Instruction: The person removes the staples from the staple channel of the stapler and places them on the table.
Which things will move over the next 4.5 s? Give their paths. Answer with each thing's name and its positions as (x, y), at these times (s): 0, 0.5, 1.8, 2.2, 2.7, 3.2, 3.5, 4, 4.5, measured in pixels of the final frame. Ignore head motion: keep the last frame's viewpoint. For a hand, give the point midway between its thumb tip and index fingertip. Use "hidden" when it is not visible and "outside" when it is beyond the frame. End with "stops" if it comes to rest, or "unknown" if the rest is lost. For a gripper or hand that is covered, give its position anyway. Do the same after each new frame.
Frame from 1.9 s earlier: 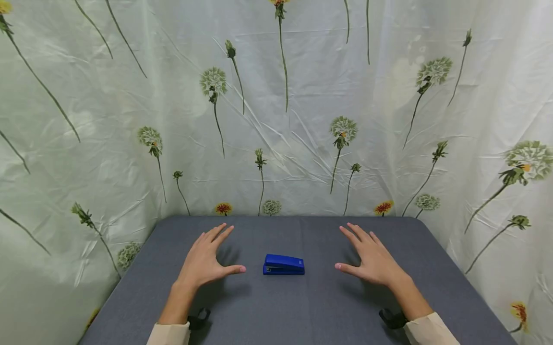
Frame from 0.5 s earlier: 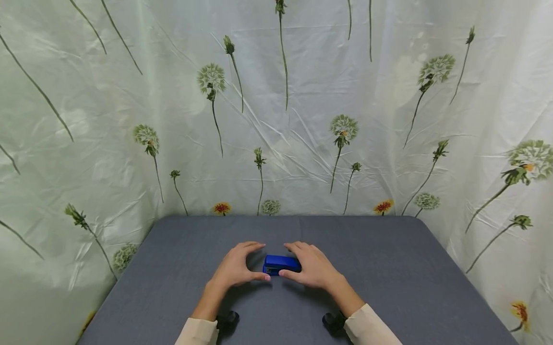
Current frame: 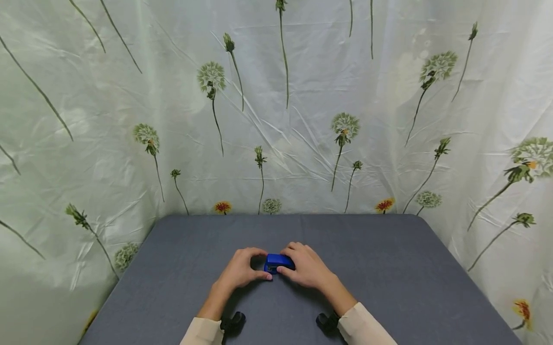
blue stapler: (283, 264) (282, 264) (287, 267) (289, 267) (293, 268) (294, 266) stops
right hand: (275, 264) (271, 264) (281, 253) (291, 250) (304, 250) (318, 250) (323, 253) (328, 260) (321, 256)

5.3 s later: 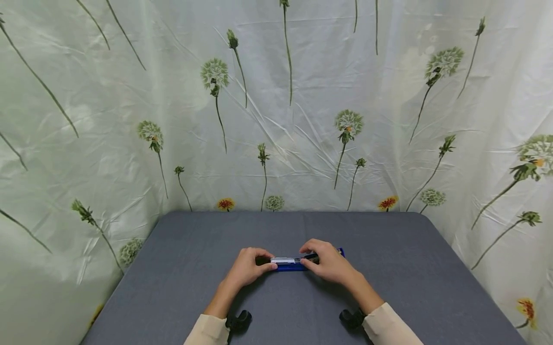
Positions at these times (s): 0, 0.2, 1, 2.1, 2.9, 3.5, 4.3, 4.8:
silver strip of staples: (289, 261) (289, 261) (289, 261) (289, 261) (288, 259) (289, 258) (299, 254) (311, 249)
right hand: (298, 260) (295, 262) (295, 267) (292, 266) (287, 260) (287, 261) (297, 257) (311, 253)

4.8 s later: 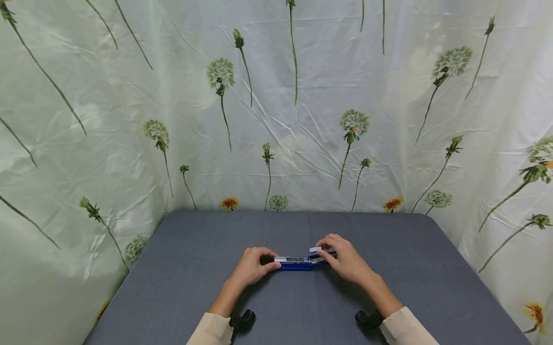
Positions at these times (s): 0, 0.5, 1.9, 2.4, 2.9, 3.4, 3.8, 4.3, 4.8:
silver strip of staples: (315, 249) (329, 246) (358, 258) (360, 262) stops
right hand: (315, 253) (329, 249) (358, 260) (360, 264) (362, 266) (362, 266) (363, 266) (363, 257) (346, 244)

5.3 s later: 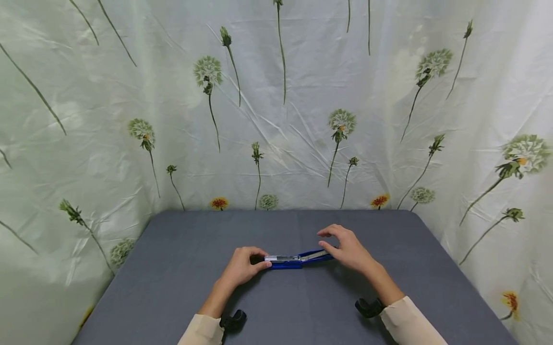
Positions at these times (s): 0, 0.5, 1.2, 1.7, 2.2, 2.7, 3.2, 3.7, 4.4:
right hand: (316, 242) (293, 248) (277, 261) (278, 263) (276, 264) (274, 264) (270, 262) (268, 260) (273, 258)

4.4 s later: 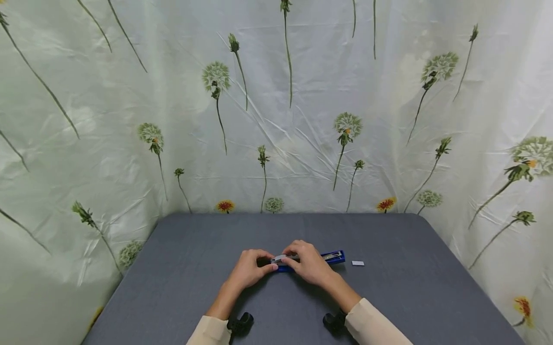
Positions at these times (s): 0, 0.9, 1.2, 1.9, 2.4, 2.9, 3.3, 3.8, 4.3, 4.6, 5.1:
silver strip of staples: (281, 258) (298, 248) (310, 245) (330, 244) (344, 243) (356, 244) (365, 248) (369, 255) (372, 260) stops
right hand: (279, 260) (297, 251) (310, 249) (331, 248) (345, 247) (357, 248) (366, 252) (370, 258) (372, 262) stops

